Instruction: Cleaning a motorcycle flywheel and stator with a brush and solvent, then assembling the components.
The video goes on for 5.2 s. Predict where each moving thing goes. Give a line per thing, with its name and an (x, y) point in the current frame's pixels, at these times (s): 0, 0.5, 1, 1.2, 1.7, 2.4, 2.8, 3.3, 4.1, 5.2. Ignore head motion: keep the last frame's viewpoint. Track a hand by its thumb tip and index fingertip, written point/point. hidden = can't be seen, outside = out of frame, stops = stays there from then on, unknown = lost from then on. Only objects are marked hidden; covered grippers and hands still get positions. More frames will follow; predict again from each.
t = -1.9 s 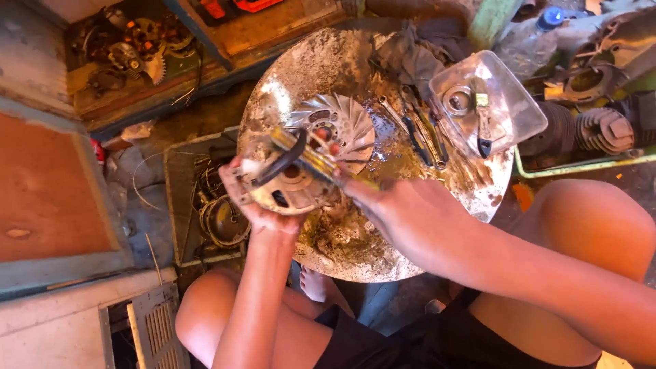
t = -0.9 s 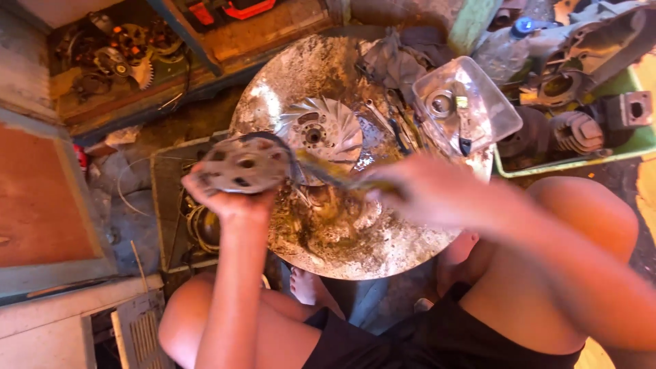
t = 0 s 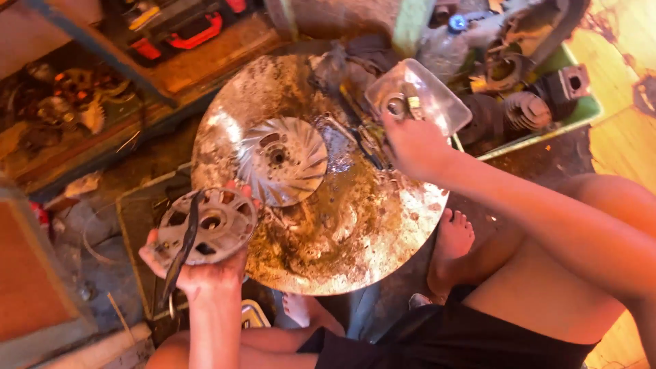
round metal stator plate with coils and black cable: (208, 225) (222, 228) (227, 229) (228, 228) (220, 241) (263, 210) (260, 216) (261, 216) (258, 211) (264, 199)
long yellow-handled wire brush: (367, 121) (381, 145) stops
paintbrush with black and blue handle tip: (413, 105) (413, 105) (422, 114) (425, 110) (423, 115) (291, 184) (281, 182) (286, 174) (333, 133) (297, 163)
left hand: (180, 220)/(237, 189) (187, 212)/(248, 182) (192, 207)/(251, 179) (193, 209)/(252, 181) (192, 201)/(248, 171) (199, 203)/(253, 170) (194, 216)/(254, 188) (193, 204)/(263, 175) (198, 210)/(247, 181) (206, 204)/(241, 174)
right hand: (387, 152)/(386, 127) (391, 147)/(392, 135) (408, 132)/(411, 120) (419, 130)/(424, 114) (427, 129)/(434, 127) (314, 144)/(316, 153) (304, 148)/(308, 155) (310, 153)/(309, 151) (354, 101)/(355, 113) (320, 122)/(323, 136)

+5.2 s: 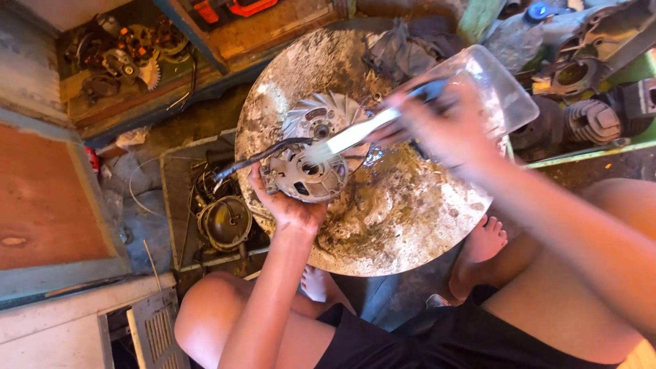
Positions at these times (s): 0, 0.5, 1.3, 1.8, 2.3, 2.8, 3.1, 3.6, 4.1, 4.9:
round metal stator plate with coils and black cable: (309, 170) (290, 165) (295, 172) (303, 183) (308, 184) (307, 178) (315, 173) (298, 168) (283, 172) (289, 176)
paintbrush with black and blue handle tip: (371, 125) (354, 149) (359, 147) (347, 143) (345, 136) (342, 157) (337, 158) (350, 167) (417, 101) (488, 72)
left hand: (254, 165)/(288, 142) (234, 161)/(273, 135) (238, 163)/(279, 145) (242, 174)/(284, 158) (252, 166)/(296, 150) (252, 164)/(295, 146) (259, 177)/(295, 166) (243, 159)/(285, 138) (228, 162)/(270, 136) (233, 173)/(275, 146)
right hand: (388, 94)/(387, 110) (364, 124)/(361, 132) (378, 119)/(374, 128) (359, 127)/(356, 131) (355, 128)/(351, 126) (344, 163)/(337, 162) (348, 153)/(341, 155) (357, 153)/(353, 160) (424, 77)/(422, 92) (483, 68)/(481, 82)

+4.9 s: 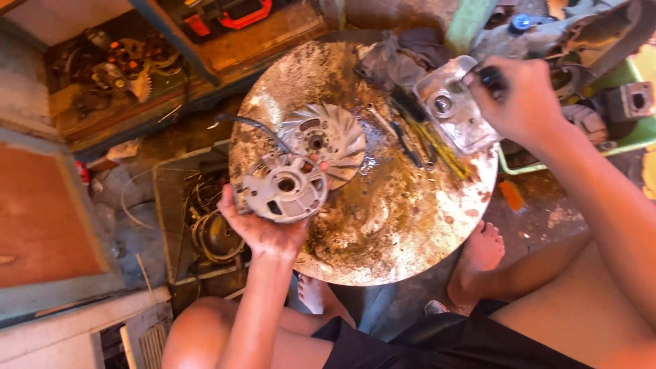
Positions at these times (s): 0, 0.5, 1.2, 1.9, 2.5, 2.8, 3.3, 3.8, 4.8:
round metal stator plate with coils and black cable: (285, 188) (289, 187) (297, 179) (312, 182) (304, 181) (292, 179) (301, 169) (322, 164) (290, 159)
paintbrush with black and blue handle tip: (478, 81) (365, 134) (348, 157) (345, 143) (341, 149) (412, 123) (340, 169) (369, 122) (481, 94)
left hand: (229, 187)/(270, 158) (227, 181)/(268, 154) (242, 169)/(279, 147) (260, 154)/(316, 152) (257, 153)/(312, 159) (242, 152)/(308, 150) (283, 146)/(281, 142) (298, 172)/(307, 166) (261, 160)/(271, 148)
right hand: (473, 78)/(471, 91) (384, 121)/(376, 126) (363, 143)/(359, 156) (352, 134)/(344, 142) (355, 125)/(350, 133) (403, 94)/(393, 116) (308, 195)/(312, 176) (365, 150)/(360, 142) (485, 104)/(490, 107)

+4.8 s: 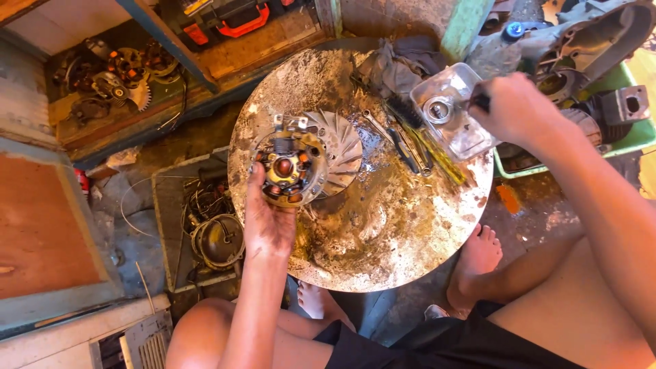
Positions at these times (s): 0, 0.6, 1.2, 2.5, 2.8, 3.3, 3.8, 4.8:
round metal stator plate with coils and black cable: (288, 166) (284, 168) (292, 169) (292, 170) (293, 171) (297, 175) (300, 180) (311, 179)
paintbrush with black and blue handle tip: (476, 100) (356, 164) (342, 193) (381, 152) (404, 157) (466, 93) (457, 93) (322, 216)
left hand: (258, 168)/(269, 156) (256, 166)/(274, 165) (254, 170)/(272, 153) (248, 172)/(274, 157) (250, 172)/(274, 157) (254, 176)/(275, 164) (255, 179)/(279, 168) (253, 187)/(294, 186)
right hand: (479, 110)/(485, 113) (364, 164)/(361, 168) (358, 198)/(354, 202) (391, 157)/(381, 159) (410, 160)/(401, 165) (469, 105)/(464, 88) (452, 94)/(456, 95) (326, 222)/(321, 223)

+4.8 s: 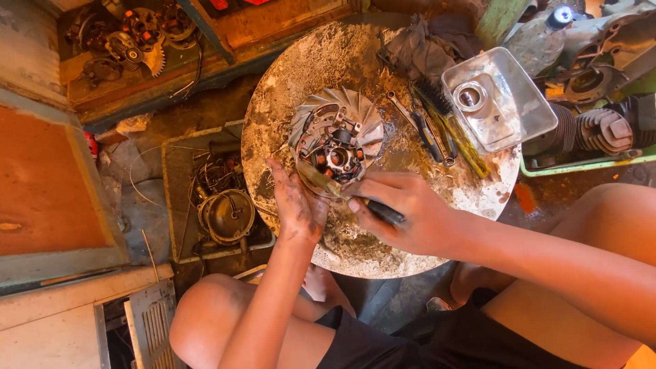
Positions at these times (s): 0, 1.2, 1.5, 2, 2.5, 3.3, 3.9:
round metal stator plate with coils and black cable: (333, 159) (343, 182) (342, 180) (333, 175) (316, 173) (316, 168) (309, 166)
paintbrush with black and blue handle tip: (351, 197) (420, 143) (445, 133) (423, 146) (525, 61) (400, 142) (397, 153)
left hand: (272, 161)/(315, 165) (286, 148)/(297, 145) (285, 149)/(294, 148) (275, 149)/(281, 158) (273, 149)/(288, 148) (271, 149)/(288, 141) (264, 146)/(289, 139)
right hand: (355, 203)/(348, 204) (430, 160)/(416, 145) (443, 142)/(439, 134) (420, 155)/(418, 155) (526, 68)/(522, 66) (406, 139)/(401, 142) (394, 151)/(392, 152)

